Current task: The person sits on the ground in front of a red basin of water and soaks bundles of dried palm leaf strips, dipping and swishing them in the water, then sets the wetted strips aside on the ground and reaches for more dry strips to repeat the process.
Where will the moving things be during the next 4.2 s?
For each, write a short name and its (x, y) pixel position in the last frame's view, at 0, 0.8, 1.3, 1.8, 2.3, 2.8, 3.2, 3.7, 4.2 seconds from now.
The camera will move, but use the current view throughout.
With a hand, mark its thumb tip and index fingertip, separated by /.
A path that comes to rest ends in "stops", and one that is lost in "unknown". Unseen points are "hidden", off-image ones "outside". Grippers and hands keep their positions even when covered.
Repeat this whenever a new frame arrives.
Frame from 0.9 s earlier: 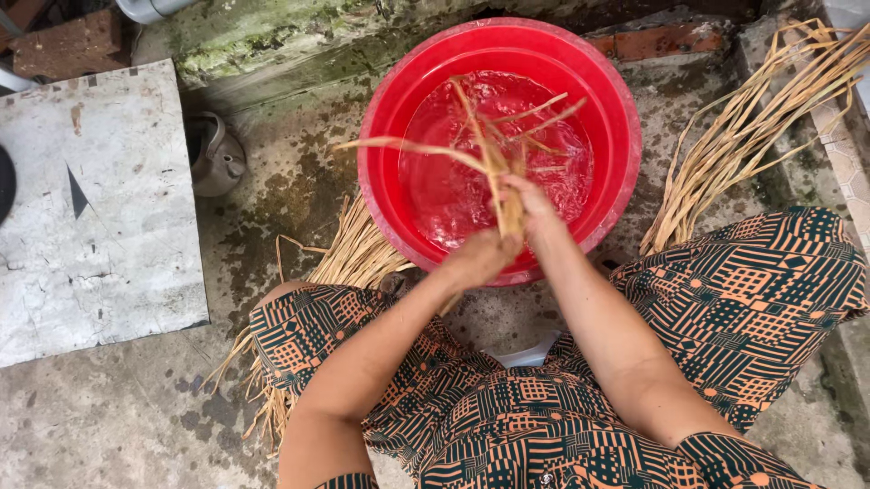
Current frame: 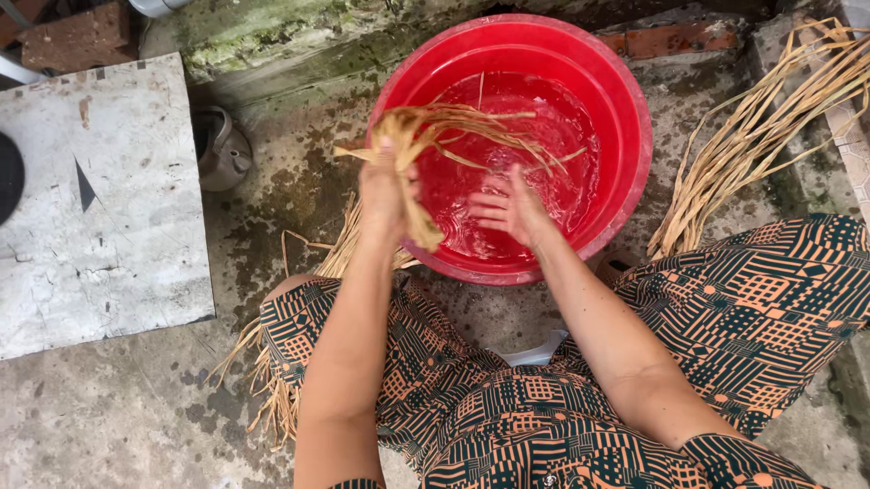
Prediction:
bundle of dried palm leaf strips: (415, 132) (452, 138) (460, 133) (455, 140) (464, 149) (491, 178) (494, 157) (517, 172) (487, 169)
left hand: (386, 140)/(411, 150) (468, 158)/(470, 156) (491, 180)/(492, 177) (507, 218)/(509, 240) (527, 211)/(526, 220) (522, 198)/(524, 177) (507, 157)/(508, 171) (529, 189)/(534, 195) (502, 183)/(508, 192)
right hand: (519, 162)/(487, 179) (475, 185)/(481, 177) (487, 191)/(489, 184) (493, 228)/(492, 230) (511, 214)/(508, 219) (541, 201)/(533, 203) (651, 114)/(567, 120) (540, 152)/(526, 171) (540, 146)/(518, 164)

